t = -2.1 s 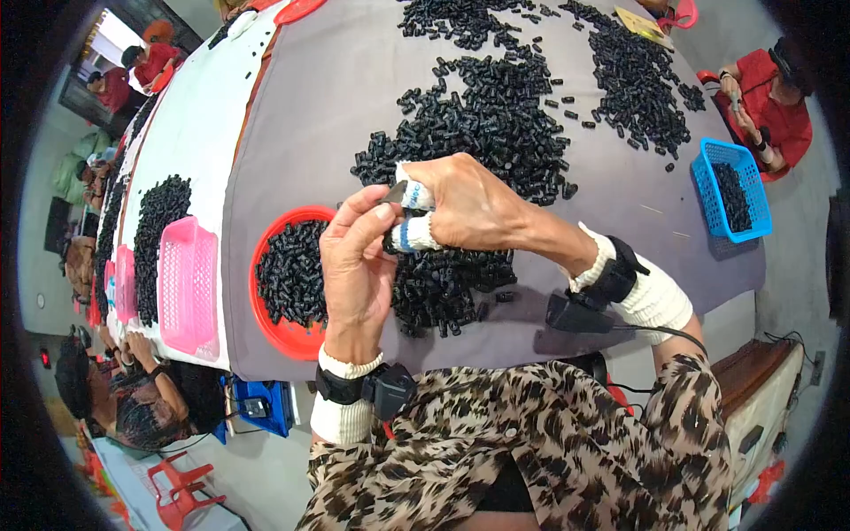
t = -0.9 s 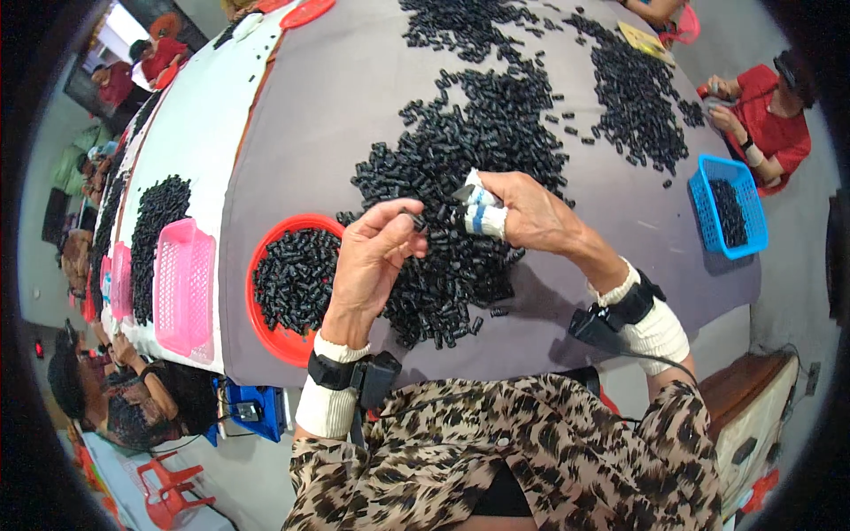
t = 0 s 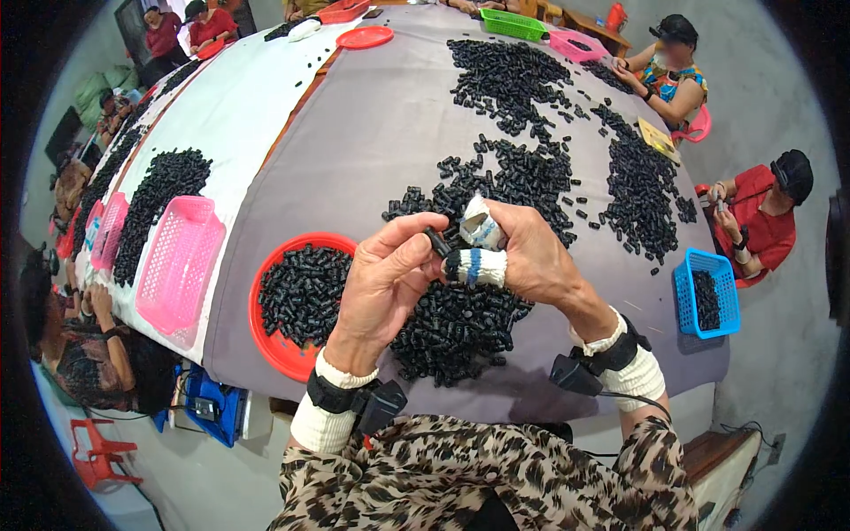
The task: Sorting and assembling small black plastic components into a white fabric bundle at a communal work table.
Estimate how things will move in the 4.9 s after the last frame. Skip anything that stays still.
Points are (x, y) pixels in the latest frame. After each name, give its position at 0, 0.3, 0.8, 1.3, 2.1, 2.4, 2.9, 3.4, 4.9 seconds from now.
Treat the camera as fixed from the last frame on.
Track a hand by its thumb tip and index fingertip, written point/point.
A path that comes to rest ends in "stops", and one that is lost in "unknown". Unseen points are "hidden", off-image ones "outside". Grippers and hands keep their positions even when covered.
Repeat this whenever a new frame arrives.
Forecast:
small metal trimming blade: (471, 222) (469, 223) (467, 235) (464, 242) (471, 245) (466, 249) (468, 250) (465, 250) (470, 238)
small black plastic cylinder: (437, 243) (438, 241) (454, 254) (458, 262) (460, 260) (461, 266) (463, 266) (463, 266) (453, 254)
left hand: (420, 235)/(439, 214) (421, 235)/(438, 215) (438, 238)/(460, 220) (442, 241)/(464, 227) (444, 243)/(465, 233) (443, 250)/(465, 236) (447, 250)/(466, 239) (448, 250)/(469, 237) (440, 242)/(456, 223)
right hand: (451, 260)/(464, 240) (450, 260)/(463, 243) (453, 278)/(463, 253) (457, 283)/(455, 250) (457, 288)/(467, 262) (456, 291)/(470, 265) (458, 293)/(470, 269) (459, 293)/(462, 264) (451, 277)/(471, 252)

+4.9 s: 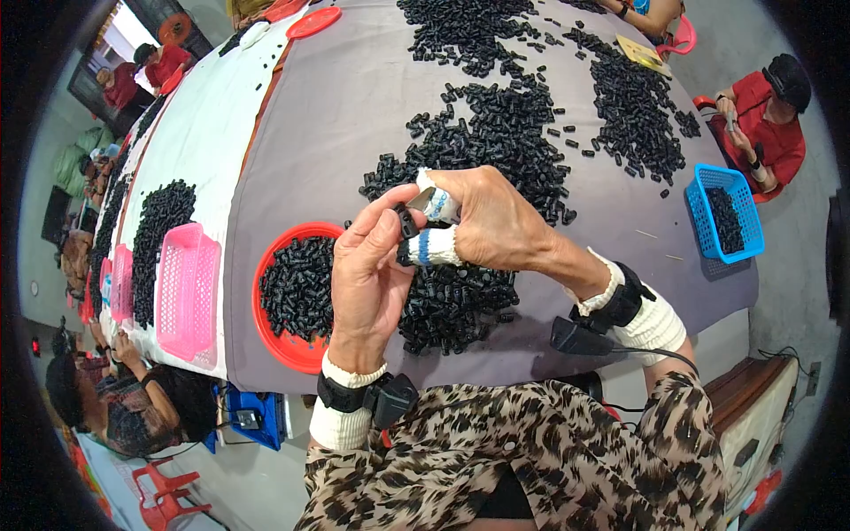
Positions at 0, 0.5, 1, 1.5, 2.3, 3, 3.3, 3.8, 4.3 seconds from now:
small metal trimming blade: (421, 199) (423, 207) (423, 212) (424, 217) (422, 218) (431, 211) (423, 210) (410, 208) (396, 218)
small black plastic cylinder: (406, 222) (409, 227) (417, 232) (421, 237) (419, 238) (411, 229) (405, 228) (390, 235) (382, 247)
left hand: (386, 213)/(405, 186) (383, 218)/(408, 191) (390, 219)/(412, 200) (397, 223)/(417, 205) (396, 225)/(415, 207) (390, 221)/(412, 202) (394, 223)/(410, 202) (367, 234)/(381, 206) (365, 249)/(371, 221)
right hand: (408, 248)/(428, 214) (415, 254)/(428, 224) (423, 258)/(431, 227) (428, 263)/(429, 231) (428, 265)/(430, 234) (424, 257)/(434, 229) (415, 257)/(433, 224) (401, 259)/(417, 224) (391, 267)/(407, 233)

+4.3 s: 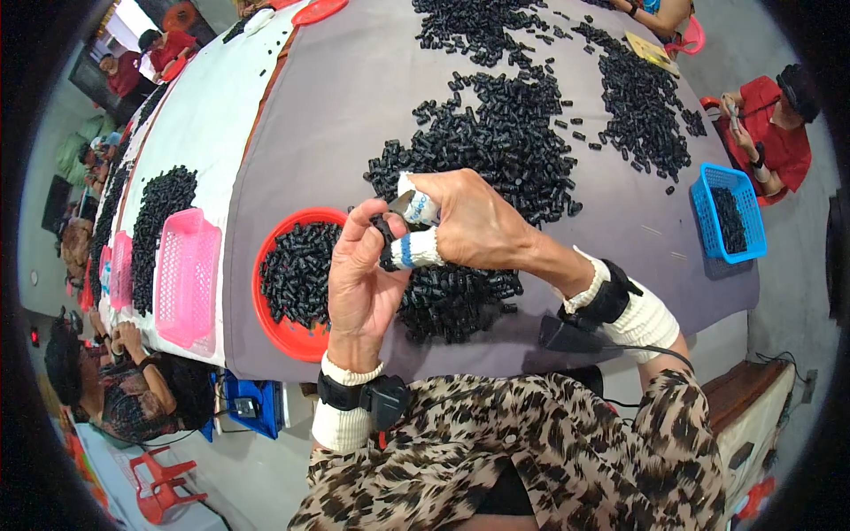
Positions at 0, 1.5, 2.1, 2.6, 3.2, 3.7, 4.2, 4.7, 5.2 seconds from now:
small metal trimming blade: (401, 202) (474, 222) hidden hidden (448, 143) (420, 134) (438, 141) (436, 158) (435, 171)
small black plastic cylinder: (385, 231) (365, 259) (365, 259) (365, 259) hidden hidden hidden hidden hidden
small black plastic cylinder: hidden hidden hidden hidden (383, 179) (373, 168) (390, 175) (397, 182) (408, 195)
left hand: (368, 233)/(375, 203) (467, 264)/(473, 254) (445, 339)/(437, 310) (448, 281)/(444, 266) (362, 175)/(394, 162) (338, 162)/(372, 143) (358, 164)/(387, 144) (375, 173)/(384, 149) (397, 187)/(398, 156)
right hand: (395, 252)/(412, 218) (484, 232)/(481, 237) (503, 347)/(495, 342) (471, 263)/(471, 264) (455, 163)/(460, 156) (400, 201)/(414, 161) (404, 196)/(418, 148) (411, 209)/(396, 155) (418, 211)/(406, 163)

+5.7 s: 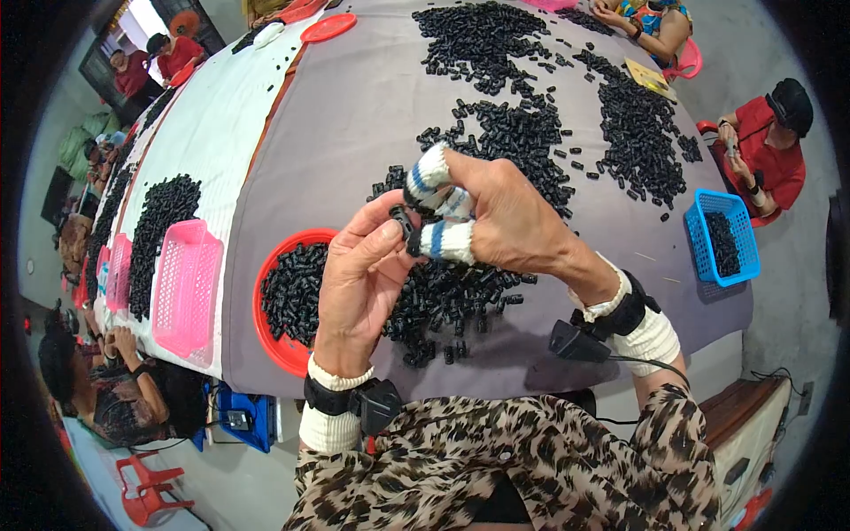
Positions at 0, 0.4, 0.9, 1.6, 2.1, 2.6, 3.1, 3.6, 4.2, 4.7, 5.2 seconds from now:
small metal trimming blade: (442, 196) (433, 205) (430, 215) (427, 221) (431, 217) (430, 224) (428, 232) (433, 214) (431, 222) (433, 225) (448, 218)
small black plastic cylinder: (404, 224) (402, 224) (413, 231) (418, 237) (421, 238) (423, 243) (419, 236) (417, 232) (425, 239) (429, 243) (429, 234)
left hand: (390, 222)/(400, 194) (386, 227)/(397, 192) (396, 231)/(411, 196) (399, 225)/(419, 202) (402, 226)/(421, 205) (400, 232)/(422, 207) (405, 229)/(421, 208) (406, 232)/(418, 206) (404, 224)/(423, 204) (412, 228)/(423, 209) (409, 222)/(426, 202)
right hand: (427, 237)/(425, 194) (424, 255)/(435, 222) (427, 266)/(438, 235) (427, 266)/(425, 234) (430, 266)/(436, 229) (430, 275)/(439, 237) (430, 260)/(433, 231) (426, 261)/(437, 230) (430, 263)/(442, 232) (435, 262)/(445, 238) (443, 258)/(448, 235)

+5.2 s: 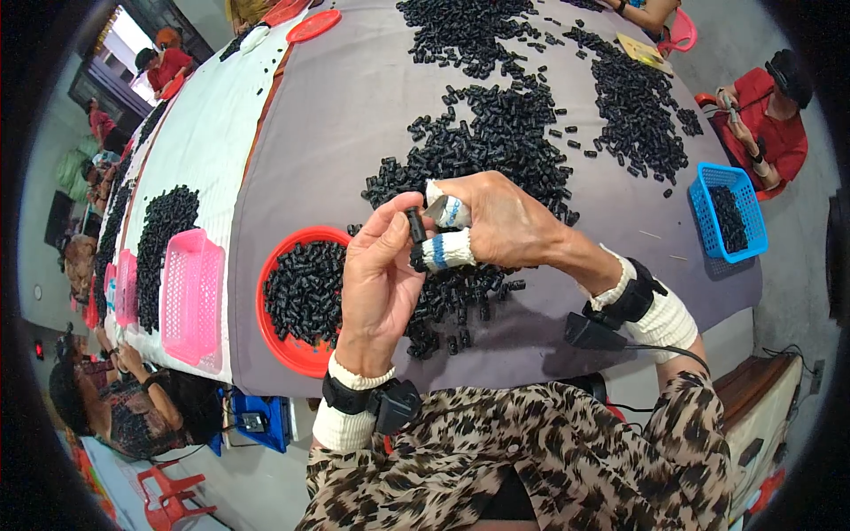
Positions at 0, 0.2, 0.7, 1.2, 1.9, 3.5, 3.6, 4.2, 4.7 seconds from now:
small metal trimming blade: (436, 207) (434, 206) (431, 207) (424, 217) (427, 221) (424, 222) (424, 222) (421, 208) (415, 207)
left hand: (393, 215)/(411, 193) (402, 221)/(411, 197) (396, 216)/(413, 196) (398, 222)/(411, 200) (403, 221)/(415, 202) (397, 225)/(411, 204) (398, 225)/(411, 204) (393, 228)/(401, 203) (377, 231)/(381, 215)
right hand: (433, 249)/(437, 225) (429, 251)/(437, 221) (424, 250)/(433, 221) (433, 252)/(439, 230) (427, 253)/(436, 231) (427, 265)/(429, 231) (427, 264)/(427, 231) (414, 254)/(431, 224) (403, 246)/(424, 221)

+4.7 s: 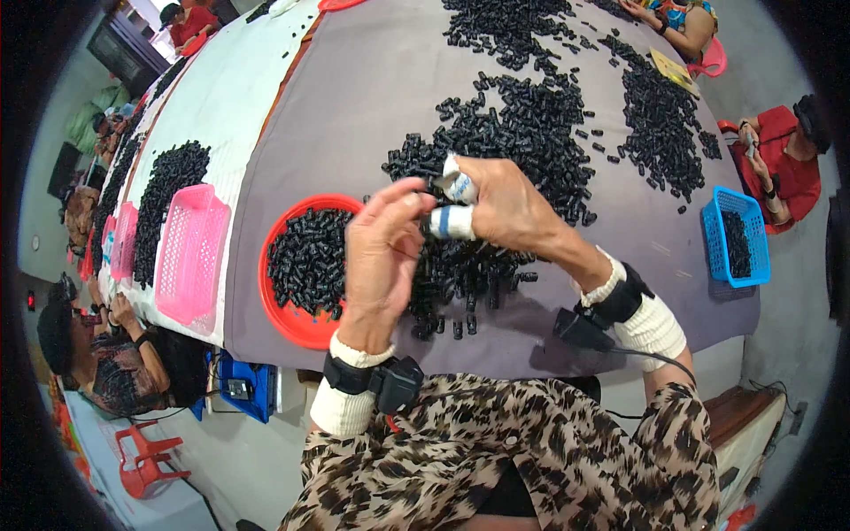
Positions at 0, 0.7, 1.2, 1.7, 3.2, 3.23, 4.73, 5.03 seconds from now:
small metal trimming blade: (446, 182) (442, 200) (448, 203) (449, 204) (450, 226) (452, 227) (480, 182) (468, 171)
left hand: (403, 201)/(408, 185) (407, 207)/(419, 190) (422, 204)/(436, 185) (423, 203)/(436, 186) (427, 209)/(436, 192) (427, 209)/(437, 191) (408, 186)/(432, 174) (401, 185)/(427, 171)
right hand: (430, 219)/(453, 197) (436, 242)/(459, 216) (452, 237)/(463, 216) (452, 238)/(466, 217) (448, 253)/(460, 231) (449, 254)/(464, 232) (463, 226)/(472, 196) (438, 213)/(455, 176)

